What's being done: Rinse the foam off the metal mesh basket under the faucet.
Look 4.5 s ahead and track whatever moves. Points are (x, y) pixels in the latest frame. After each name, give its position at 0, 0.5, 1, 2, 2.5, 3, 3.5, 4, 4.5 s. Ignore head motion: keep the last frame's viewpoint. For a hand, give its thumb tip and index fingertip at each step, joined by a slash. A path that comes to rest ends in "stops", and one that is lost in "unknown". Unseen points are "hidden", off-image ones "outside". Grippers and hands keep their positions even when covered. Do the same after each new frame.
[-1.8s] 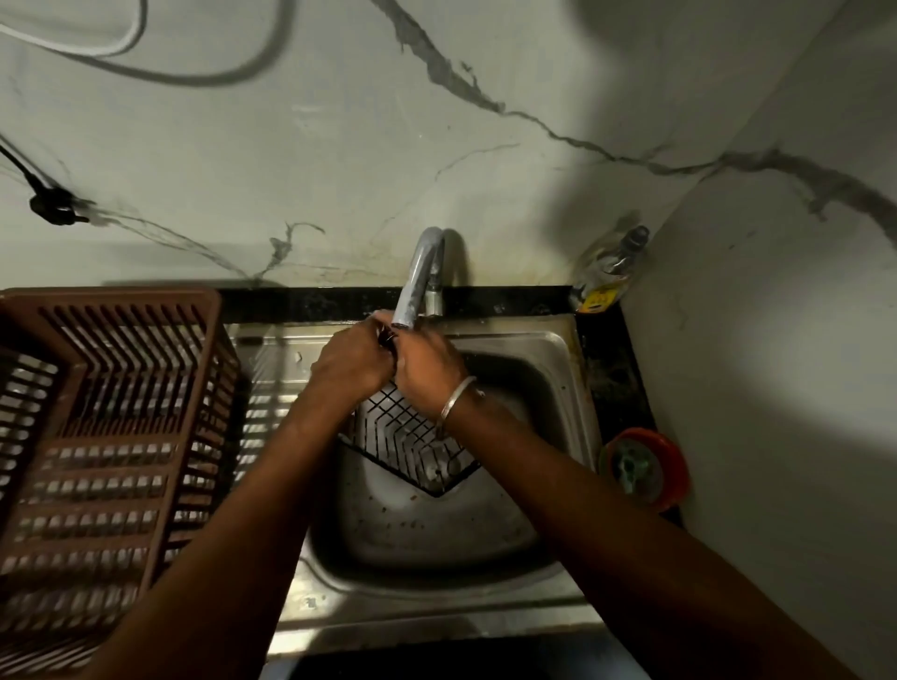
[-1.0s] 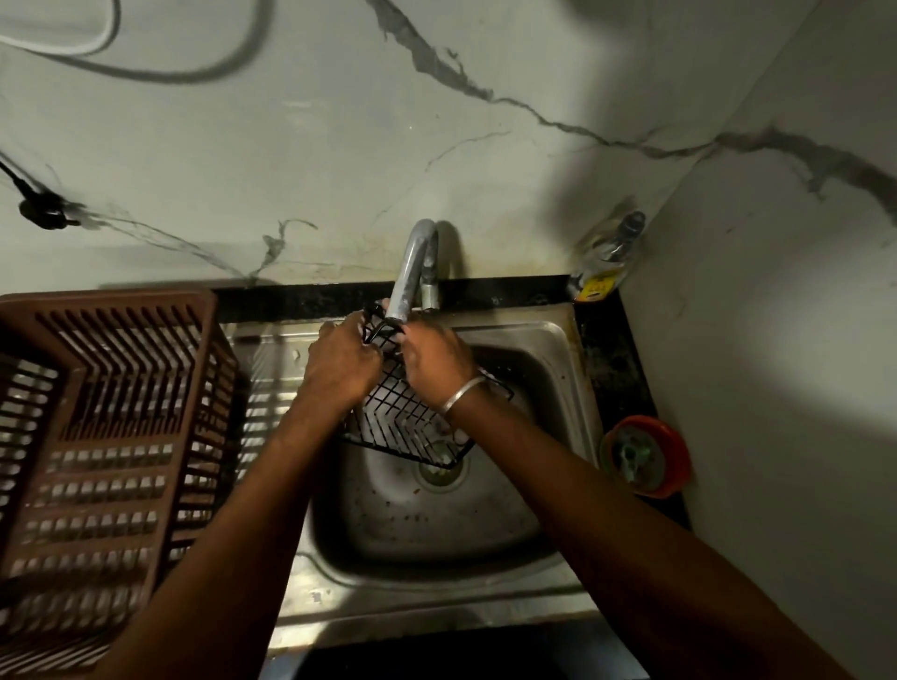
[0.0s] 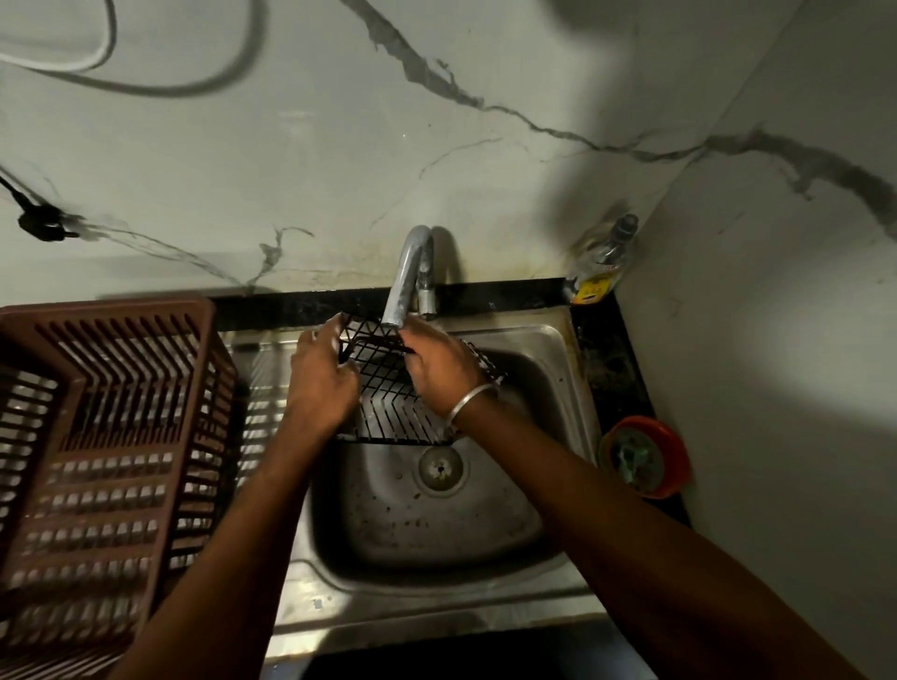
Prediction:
black wire mesh basket: (406, 386) (409, 390) (392, 404) (378, 404) (390, 395) (416, 400) (412, 399) (382, 399) (361, 401)
left hand: (351, 367)/(339, 312) (379, 375)/(363, 305) (355, 393)/(368, 347) (326, 399)/(335, 332) (343, 381)/(348, 349) (405, 334)/(392, 327) (383, 346)/(381, 333) (343, 356)/(347, 343) (323, 361)/(324, 348)
right hand: (412, 354)/(398, 316) (420, 356)/(410, 322) (412, 369)/(397, 327) (427, 358)/(400, 322) (403, 358)/(380, 322) (422, 347)/(408, 326) (409, 345)/(409, 338) (407, 346)/(389, 328) (410, 351)/(391, 328)

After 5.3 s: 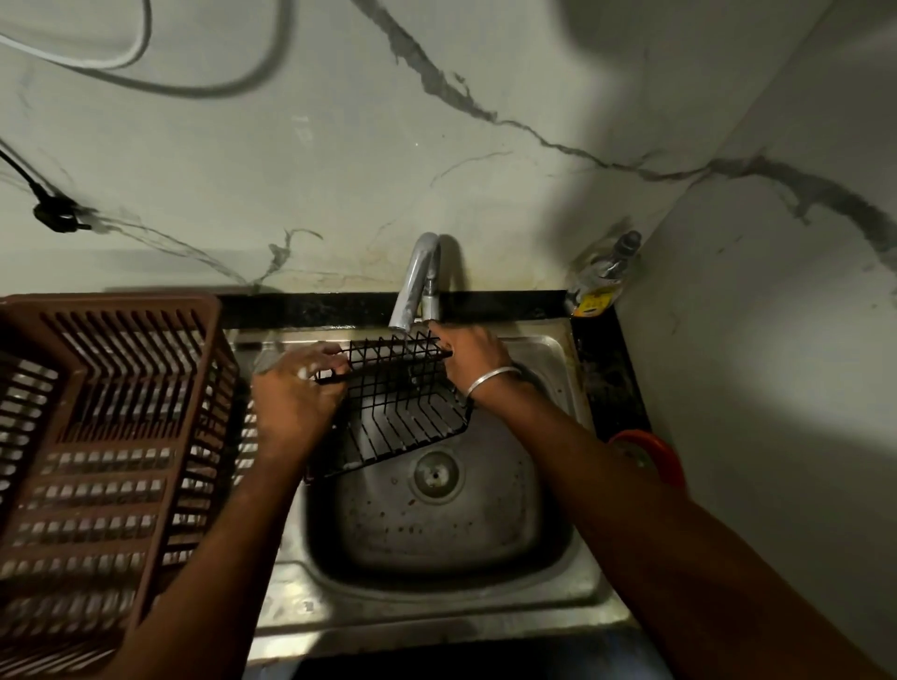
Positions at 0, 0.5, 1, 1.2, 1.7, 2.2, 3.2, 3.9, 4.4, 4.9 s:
black wire mesh basket: (388, 401) (384, 428) (392, 427) (391, 428) (392, 426) (386, 411) (397, 394) (390, 394) (389, 405) (383, 405)
left hand: (344, 384)/(350, 363) (407, 385)/(395, 349) (410, 367)/(390, 354) (409, 367)/(367, 314) (418, 367)/(383, 319) (392, 376)/(368, 318) (385, 374)/(361, 316) (358, 397)/(344, 325) (362, 404)/(345, 335) (344, 410)/(335, 343)
right hand: (448, 357)/(427, 322) (402, 365)/(390, 345) (414, 344)/(394, 326) (419, 335)/(403, 338) (410, 324)/(409, 326) (397, 330)/(396, 327) (388, 320)/(387, 317) (412, 321)/(413, 341) (376, 334)/(401, 337) (378, 345)/(387, 334)

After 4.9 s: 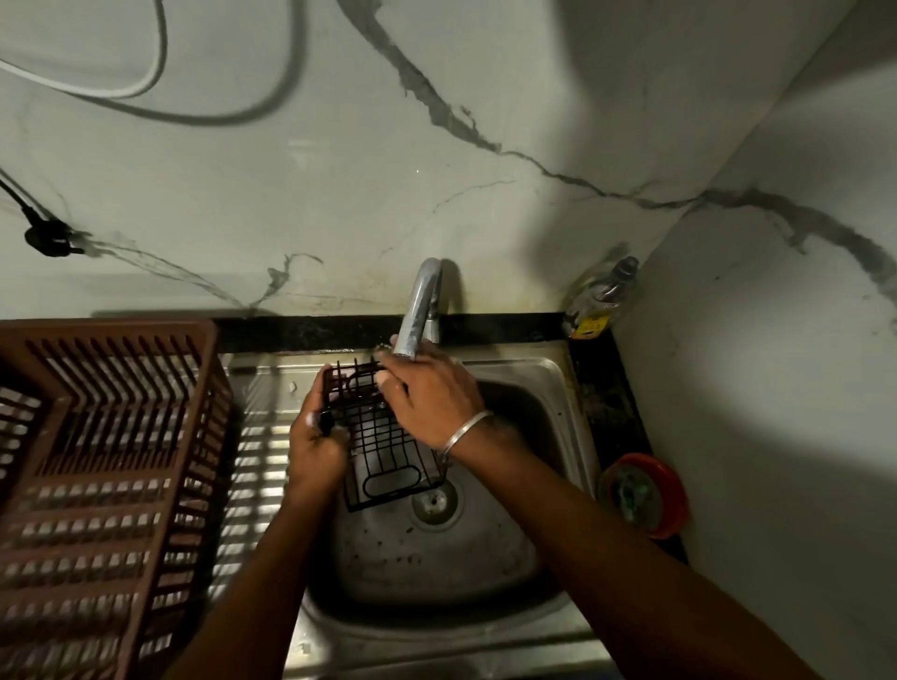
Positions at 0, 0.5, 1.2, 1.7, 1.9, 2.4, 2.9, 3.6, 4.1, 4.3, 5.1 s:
black wire mesh basket: (385, 432) (401, 429) (418, 446) (417, 429) (420, 421) (416, 416) (406, 416) (396, 421) (374, 409) (365, 406) (353, 415)
left hand: (344, 437)/(336, 368) (384, 412)/(342, 347) (358, 419)/(376, 358) (367, 395)/(366, 334) (355, 391)/(371, 333) (351, 390)/(361, 330) (352, 394)/(357, 332) (337, 397)/(343, 337) (305, 402)/(309, 334) (291, 403)/(297, 334) (276, 391)/(278, 323)
right hand: (381, 371)/(389, 360) (422, 357)/(414, 358) (392, 361)/(390, 370) (411, 393)/(403, 351) (404, 396)/(402, 345) (408, 393)/(396, 343) (405, 378)/(399, 358) (410, 382)/(391, 354) (414, 385)/(400, 344) (397, 387)/(389, 342) (428, 386)/(417, 351)

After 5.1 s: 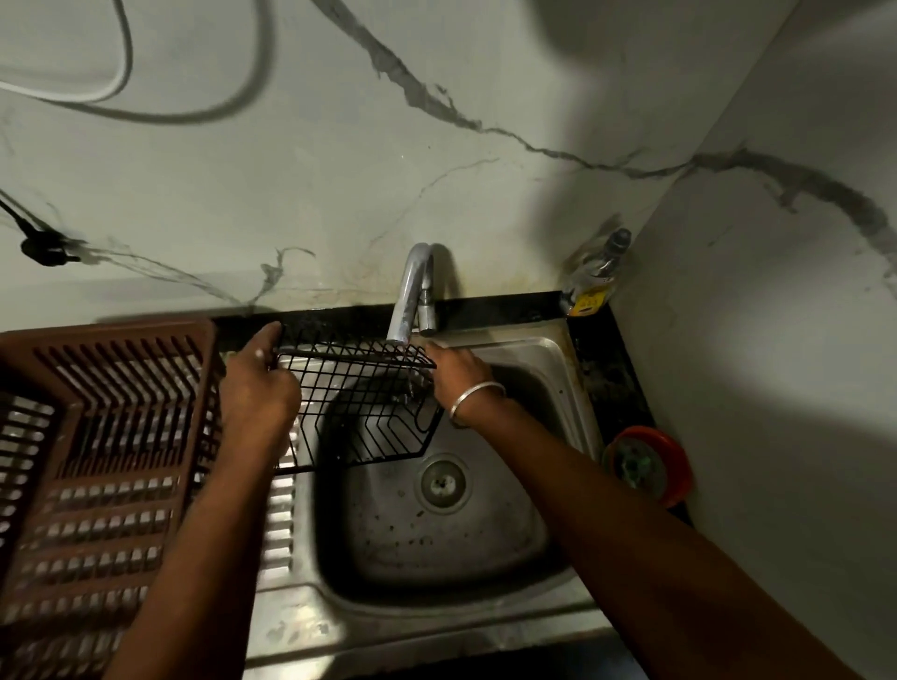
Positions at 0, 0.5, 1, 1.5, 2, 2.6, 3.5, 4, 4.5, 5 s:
black wire mesh basket: (353, 404) (347, 407) (414, 445) (409, 460) (412, 483) (412, 497) (409, 487) (413, 476) (396, 450) (400, 459)
left hand: (275, 384)/(272, 317) (264, 401)/(265, 335) (331, 474)/(335, 443) (398, 367)/(403, 360) (389, 396)/(382, 397) (376, 403)/(380, 402) (373, 405)/(382, 403) (381, 390)/(384, 402) (341, 383)/(356, 389) (335, 395)/(350, 418)
right hand: (426, 371)/(413, 338) (424, 365)/(414, 325) (422, 344)/(419, 347) (410, 358)/(401, 338) (414, 364)/(403, 355) (391, 378)/(367, 375) (362, 385)/(344, 365) (414, 369)/(387, 339) (409, 351)/(406, 347) (412, 338)/(404, 343)

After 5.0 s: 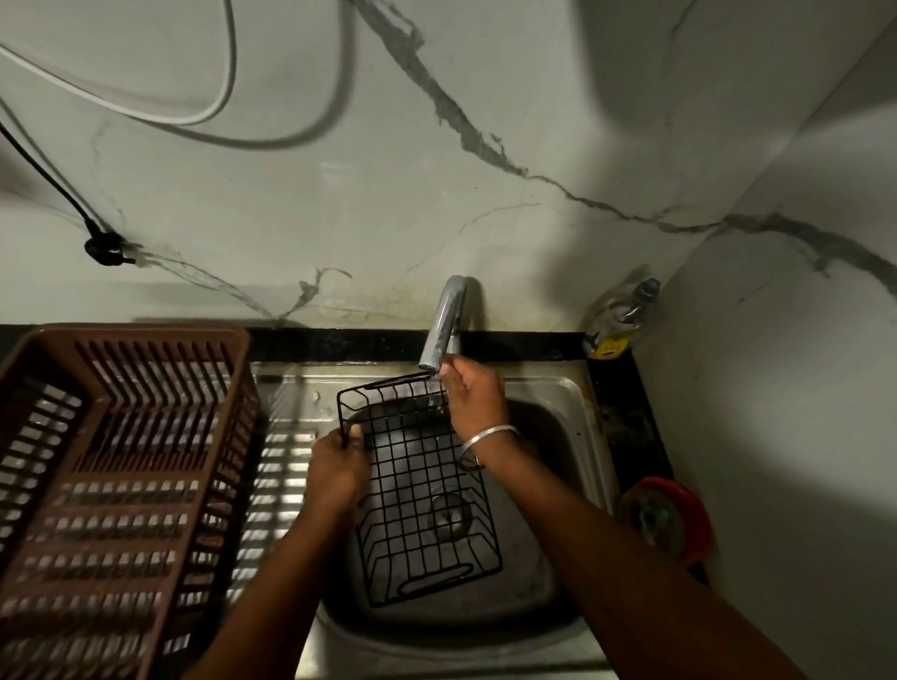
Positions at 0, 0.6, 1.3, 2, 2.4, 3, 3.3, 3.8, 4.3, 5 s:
black wire mesh basket: (416, 487) (412, 494) (411, 484) (395, 479) (408, 476) (437, 469) (436, 459) (443, 451) (431, 435) (443, 451)
left hand: (358, 415)/(370, 440) (343, 433)/(357, 441) (343, 418)/(356, 425) (339, 418)/(344, 414) (349, 415)/(340, 417) (446, 340)/(455, 358) (428, 300)/(448, 331) (366, 345)/(394, 353) (405, 376)/(434, 380) (399, 375)/(433, 376)
right hand: (440, 366)/(431, 369) (434, 371)/(431, 383) (438, 370)/(438, 365) (427, 400)/(426, 385) (438, 393)/(430, 393) (469, 399)/(462, 380) (469, 388)/(489, 366) (466, 411)/(484, 380) (469, 409)/(462, 402) (392, 402)/(393, 365)

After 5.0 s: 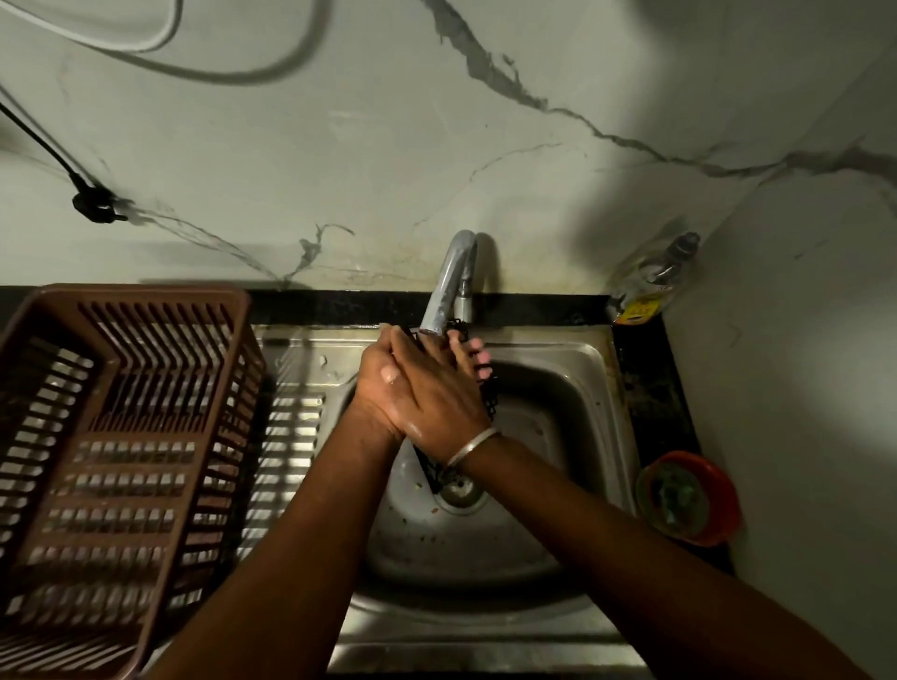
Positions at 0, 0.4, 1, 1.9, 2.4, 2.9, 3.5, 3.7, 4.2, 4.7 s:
black wire mesh basket: (448, 421) (444, 430) (436, 424) (435, 426) (434, 433) (446, 429) (443, 423) (447, 421) (438, 409) (437, 383)
left hand: (404, 340)/(440, 341) (401, 320)/(459, 338) (399, 331)/(432, 346) (379, 310)/(457, 350) (423, 327)/(457, 334) (418, 304)/(458, 318) (408, 299)/(448, 312) (390, 314)/(439, 330) (351, 320)/(402, 318) (402, 341)/(426, 337)
right hand: (392, 369)/(395, 329) (443, 360)/(431, 335) (411, 331)/(440, 325) (422, 352)/(428, 337) (431, 354)/(424, 331) (433, 337)/(452, 315) (424, 356)/(436, 317) (430, 350)/(469, 303) (447, 409)/(448, 337) (468, 384)/(447, 322)

